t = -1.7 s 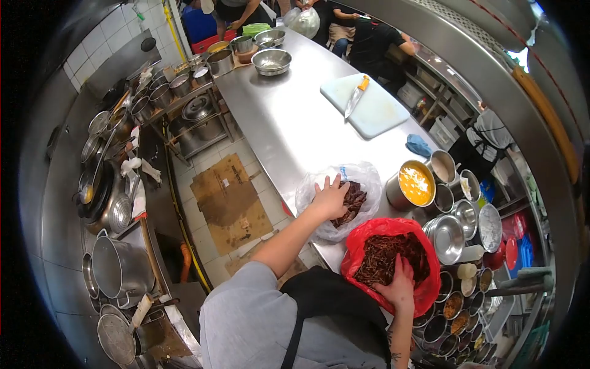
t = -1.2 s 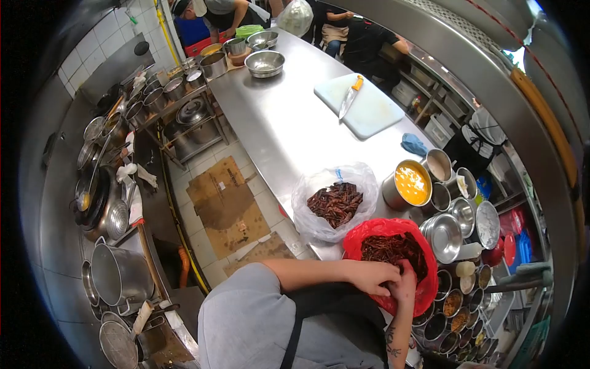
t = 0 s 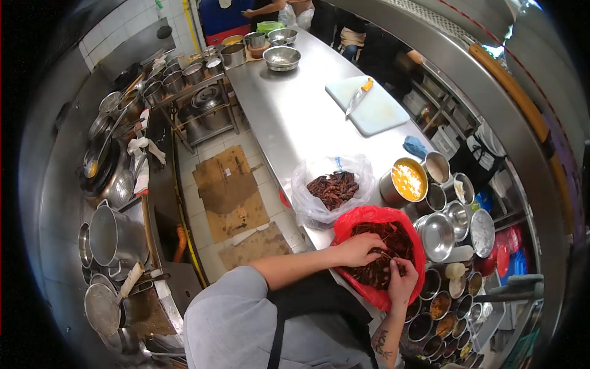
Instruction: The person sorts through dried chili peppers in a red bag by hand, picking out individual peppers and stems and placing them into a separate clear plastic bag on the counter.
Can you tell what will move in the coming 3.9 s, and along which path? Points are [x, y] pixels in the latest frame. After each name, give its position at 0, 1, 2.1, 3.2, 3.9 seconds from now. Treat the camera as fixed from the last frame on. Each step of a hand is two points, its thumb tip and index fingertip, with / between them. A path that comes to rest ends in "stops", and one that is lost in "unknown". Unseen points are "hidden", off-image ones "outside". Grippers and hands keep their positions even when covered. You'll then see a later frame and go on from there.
handful of dried red chili peppers: [380, 252] [392, 245] [390, 248] [378, 245] [385, 251]
left hand: [377, 258]/[385, 249] [395, 245]/[401, 246] [396, 252]/[394, 252] [384, 254]/[382, 251] [390, 264]/[392, 256]
right hand: [389, 265]/[391, 261] [399, 262]/[401, 258] [401, 266]/[403, 264] [389, 265]/[392, 261] [395, 260]/[394, 261]

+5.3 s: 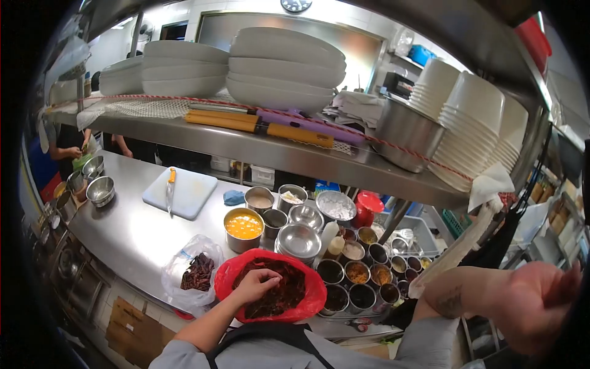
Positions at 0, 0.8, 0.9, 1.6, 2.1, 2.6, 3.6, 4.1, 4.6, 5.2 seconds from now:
left hand: [278, 280]/[281, 279] [269, 280]/[263, 285] [269, 281]/[265, 285] [273, 281]/[272, 279] [269, 278]/[267, 280] [272, 292]/[266, 288] [278, 290]/[277, 284] [262, 271]/[264, 277] [273, 290]/[271, 287] [280, 287]/[277, 282]

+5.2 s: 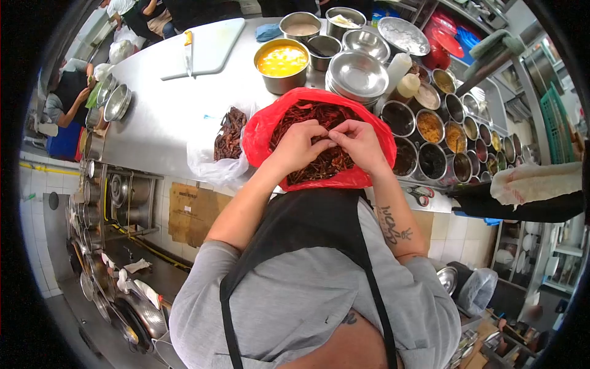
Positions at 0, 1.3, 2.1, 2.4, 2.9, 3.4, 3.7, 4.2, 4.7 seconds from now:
handful of dried red chili peppers: [318, 139] [310, 147] [299, 141] [298, 140] [308, 142] [308, 143] [306, 152] [301, 155] [310, 160]
left hand: [331, 144]/[327, 136] [324, 155]/[319, 148] [317, 142]/[314, 143] [316, 139]/[315, 141] [325, 148]/[321, 142] [323, 146]/[323, 143] [314, 137]/[319, 139] [309, 138]/[318, 136] [320, 143]/[328, 142]
right hand: [332, 134]/[332, 136] [332, 150]/[333, 147] [331, 146]/[332, 145] [332, 146]/[334, 142] [331, 134]/[334, 132] [336, 135]/[334, 132] [328, 141]/[330, 139] [409, 139]/[416, 127] unknown

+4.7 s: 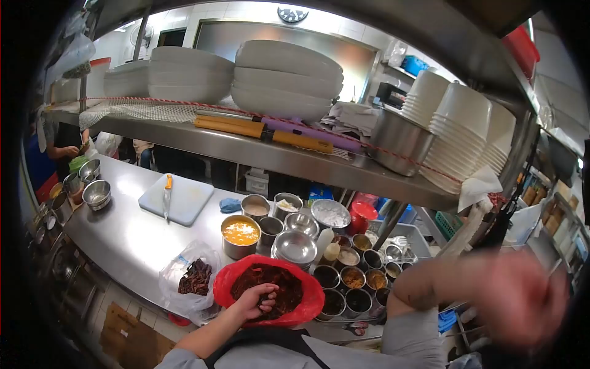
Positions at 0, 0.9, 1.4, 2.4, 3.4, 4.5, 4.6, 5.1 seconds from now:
handful of dried red chili peppers: [264, 299] hidden hidden [259, 294] [255, 287] [268, 300] [270, 299] [265, 293]
left hand: [271, 288]/[276, 288] [264, 281]/[261, 285] [269, 289]/[270, 286] [271, 295]/[270, 296] [266, 284]/[266, 285] [274, 289]/[277, 292] stops

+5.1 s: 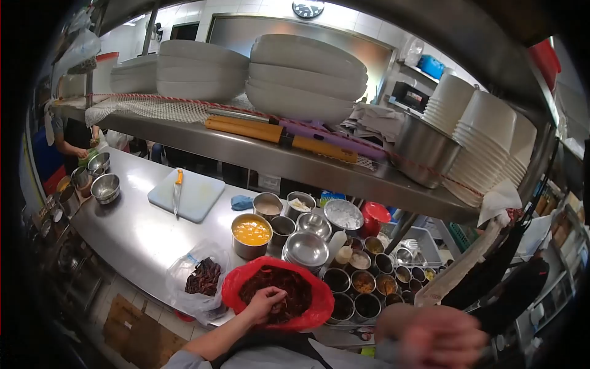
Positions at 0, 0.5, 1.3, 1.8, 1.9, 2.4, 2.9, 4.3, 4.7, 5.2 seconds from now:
handful of dried red chili peppers: [275, 297] [270, 291] [260, 300] [254, 285] [255, 282] [265, 281] [269, 288] [262, 292] [264, 286] [261, 285]
left hand: [283, 293]/[284, 295] [284, 290]/[281, 289] [266, 286]/[268, 290] [261, 277]/[262, 282] [267, 281]/[268, 281] [276, 284]/[274, 283] [273, 275]/[274, 279] [271, 282]/[268, 288] [273, 288]/[271, 286] [273, 285]/[274, 286]
right hand: outside/[433, 360] [284, 297]/[286, 294] [285, 301]/[286, 299] [279, 286]/[281, 284] [275, 290]/[277, 286] [276, 282]/[276, 279] [280, 289]/[281, 288] [302, 299]/[306, 289] [278, 291]/[277, 288] [272, 294]/[274, 291]

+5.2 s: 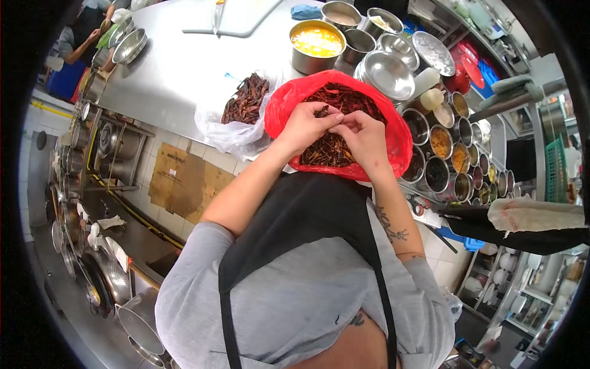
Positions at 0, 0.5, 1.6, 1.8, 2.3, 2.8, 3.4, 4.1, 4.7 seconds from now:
handful of dried red chili peppers: [323, 113] [325, 117] [340, 136] [337, 135] [329, 133] [322, 131] [313, 108] [314, 108] [332, 129]
left hand: [341, 114]/[340, 116] [343, 121]/[343, 120] [355, 146]/[353, 138] [351, 128]/[347, 134] [353, 125]/[349, 132] [334, 112]/[330, 121] [330, 111]/[326, 116] [329, 114]/[326, 113] [337, 137]/[341, 128]
right hand: [336, 127]/[340, 123] [341, 127]/[342, 114] [368, 129]/[367, 132] [455, 140]/[458, 139] unknown

